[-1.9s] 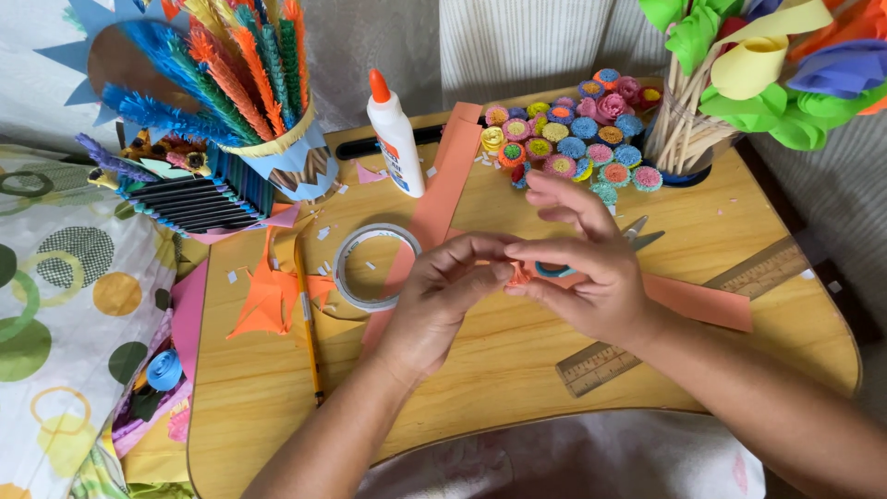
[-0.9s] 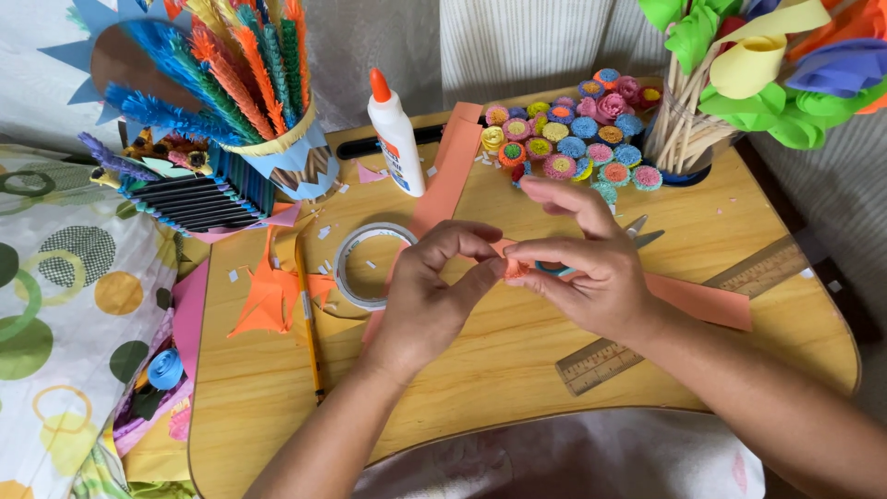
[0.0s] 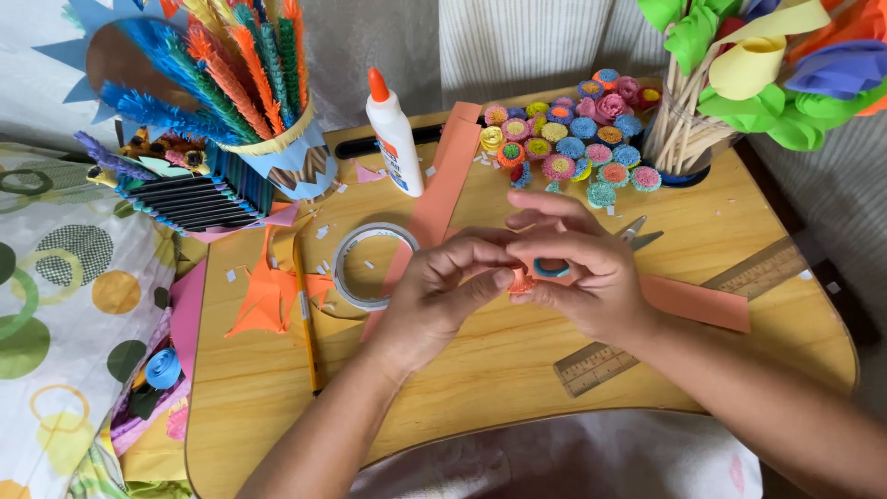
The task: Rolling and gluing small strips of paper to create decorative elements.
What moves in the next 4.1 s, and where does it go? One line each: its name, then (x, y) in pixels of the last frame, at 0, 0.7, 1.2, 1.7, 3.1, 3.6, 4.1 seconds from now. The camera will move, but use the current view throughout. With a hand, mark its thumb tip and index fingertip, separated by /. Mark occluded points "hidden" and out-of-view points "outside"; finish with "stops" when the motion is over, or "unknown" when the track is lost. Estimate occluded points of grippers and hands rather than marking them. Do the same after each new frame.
small orange rolled paper flower: (520, 280) (514, 276) (510, 274) (524, 264) (552, 228) (558, 231) (537, 233)
white glue bottle with orange cap: (395, 140) (395, 140) (395, 140) (395, 140) (395, 140) (386, 142) (349, 182)
left hand: (515, 276)/(526, 266) (521, 273)/(520, 266) (501, 259)/(511, 263) (492, 260)/(501, 246) (377, 193)/(428, 155) (401, 156)/(395, 133) (395, 194)/(368, 163)
right hand: (512, 301)/(512, 250) (517, 266)/(514, 261) (512, 275)/(505, 261) (529, 276)/(522, 252) (568, 232)/(546, 211) (575, 239)/(563, 214) (552, 237)/(536, 221)

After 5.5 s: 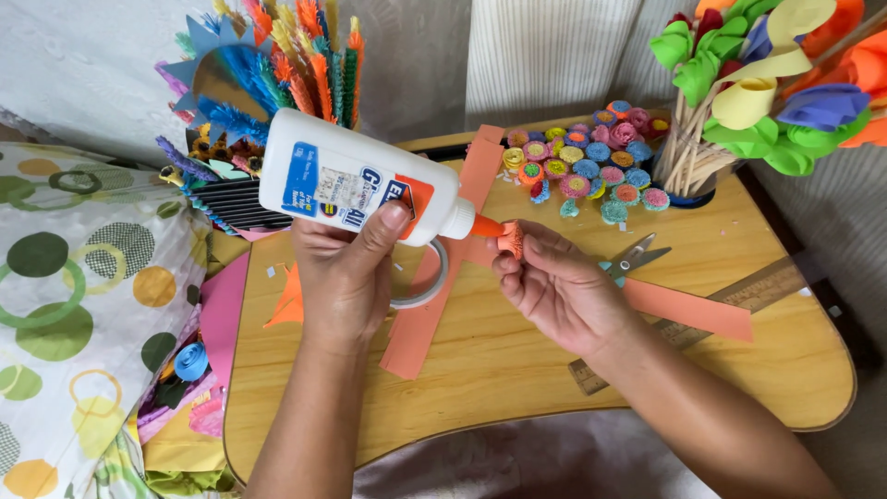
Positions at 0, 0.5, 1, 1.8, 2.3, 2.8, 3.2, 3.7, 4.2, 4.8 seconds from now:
small orange rolled paper flower: (510, 240) (511, 241) (510, 242) (509, 243) (511, 244) (511, 242) (508, 241) (545, 193) stops
white glue bottle with orange cap: (367, 184) (363, 186) (363, 191) (368, 196) (367, 194) (351, 186) (342, 182) (420, 177) (425, 153) (424, 152)
left hand: (403, 199)/(372, 171) (408, 206)/(377, 179) (415, 221)/(383, 188) (421, 227)/(385, 184) (418, 226)/(386, 187) (397, 209)/(377, 196) (390, 204)/(370, 187) (422, 165)/(439, 172) (428, 160)/(414, 160) (464, 165)/(461, 160)
right hand: (526, 243)/(507, 223) (529, 246)/(507, 225) (528, 246)/(505, 227) (527, 247)/(505, 228) (528, 248)/(507, 228) (526, 248)/(504, 232) (526, 249)/(506, 229) (561, 202)/(555, 182) stops

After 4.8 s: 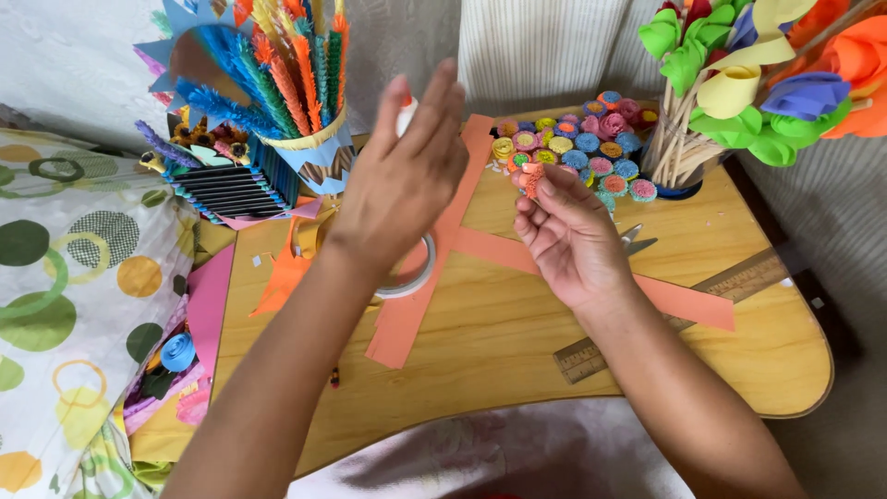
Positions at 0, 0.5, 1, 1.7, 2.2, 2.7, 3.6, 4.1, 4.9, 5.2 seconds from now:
small orange rolled paper flower: (531, 180) (487, 214) (479, 224) (476, 228) (475, 229) (476, 232) (469, 226) (475, 230) (482, 235) (486, 237)
left hand: (448, 148)/(445, 142) (487, 241)/(471, 215) (476, 238)/(471, 223) (473, 235)/(467, 221) (473, 237)/(464, 229) (469, 238)/(471, 242) (458, 232)/(466, 243) (457, 236)/(466, 240) (473, 236)/(478, 259) (475, 250)/(486, 262)
right hand: (541, 187)/(543, 169) (497, 222)/(497, 205) (486, 242)/(486, 216) (483, 245)/(487, 219) (479, 243)/(482, 223) (487, 240)/(484, 229) (486, 236)/(473, 228) (488, 244)/(481, 225) (491, 243)/(496, 227) (495, 246)/(501, 225)

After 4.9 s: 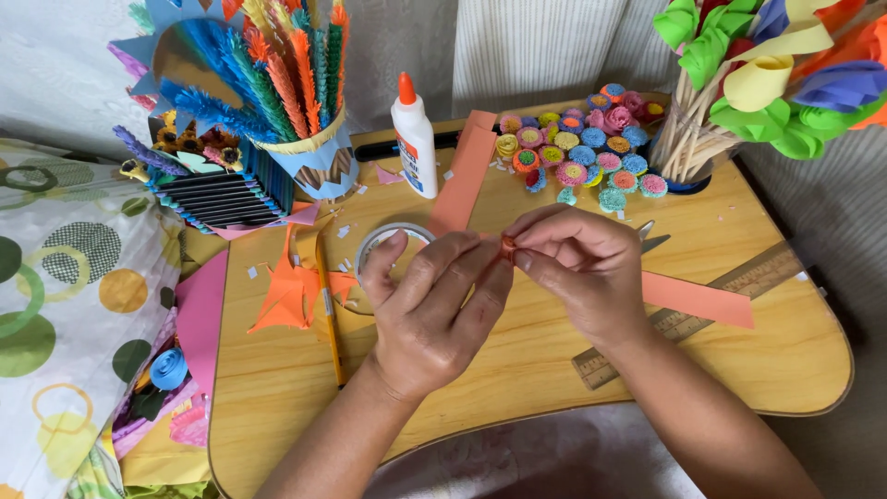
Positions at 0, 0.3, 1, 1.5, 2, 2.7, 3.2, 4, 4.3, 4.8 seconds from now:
left hand: (502, 253)/(507, 276) (508, 268)/(517, 279) (509, 280)/(523, 284) (504, 272)/(519, 279) (503, 263)/(512, 277) (510, 273)/(506, 242) (521, 273)/(506, 241) (493, 258)/(493, 219) stops
right hand: (514, 254)/(519, 237) (517, 257)/(523, 234) (520, 258)/(515, 207) (523, 260)/(513, 196) (517, 261)/(523, 190) (518, 258)/(534, 186) (518, 259)/(532, 192) (508, 257)/(536, 182) (510, 258)/(542, 184) (507, 257)/(546, 186)

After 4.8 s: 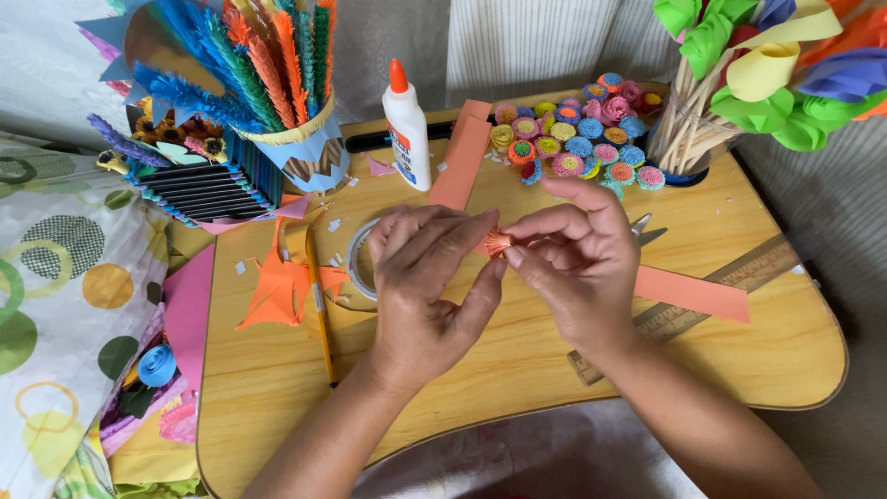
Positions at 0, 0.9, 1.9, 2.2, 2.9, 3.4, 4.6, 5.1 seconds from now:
small orange rolled paper flower: (496, 244) (498, 238) (498, 232) (487, 235) (489, 228) (490, 226) (497, 223) (499, 223)
left hand: (499, 257)/(497, 216) (483, 262)/(490, 219) (357, 189)/(353, 195) (334, 224)/(321, 233) (465, 239)/(464, 227) (477, 245)/(482, 231) (473, 258)/(497, 240) (471, 258)/(495, 245)
right hand: (506, 253)/(547, 180) (506, 249)/(560, 185) (507, 238)/(541, 176) (493, 240)/(519, 174) (497, 236)/(522, 169) (497, 233)/(534, 168) (513, 240)/(563, 178) (515, 240)/(570, 182)

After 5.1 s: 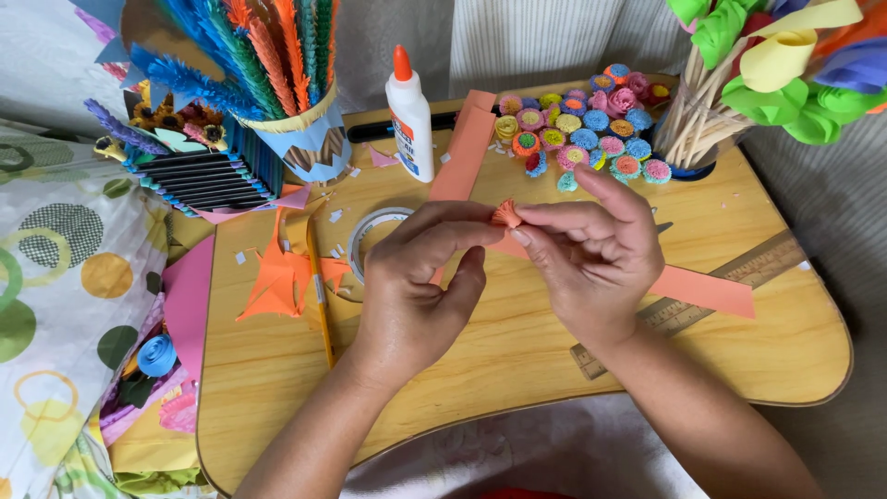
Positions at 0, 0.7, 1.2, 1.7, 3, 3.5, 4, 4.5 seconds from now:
left hand: (477, 250)/(502, 237) (474, 249)/(501, 233) (477, 257)/(510, 246) (473, 252)/(509, 230) (474, 250)/(503, 223) (471, 248)/(503, 229) (477, 252)/(503, 231) (475, 237)/(490, 221)
right hand: (522, 232)/(580, 173) (527, 228)/(586, 168) (527, 227)/(587, 169) (525, 229)/(583, 170) (520, 227)/(576, 168) (520, 230)/(575, 168) (521, 228)/(576, 166) (518, 220)/(568, 154)

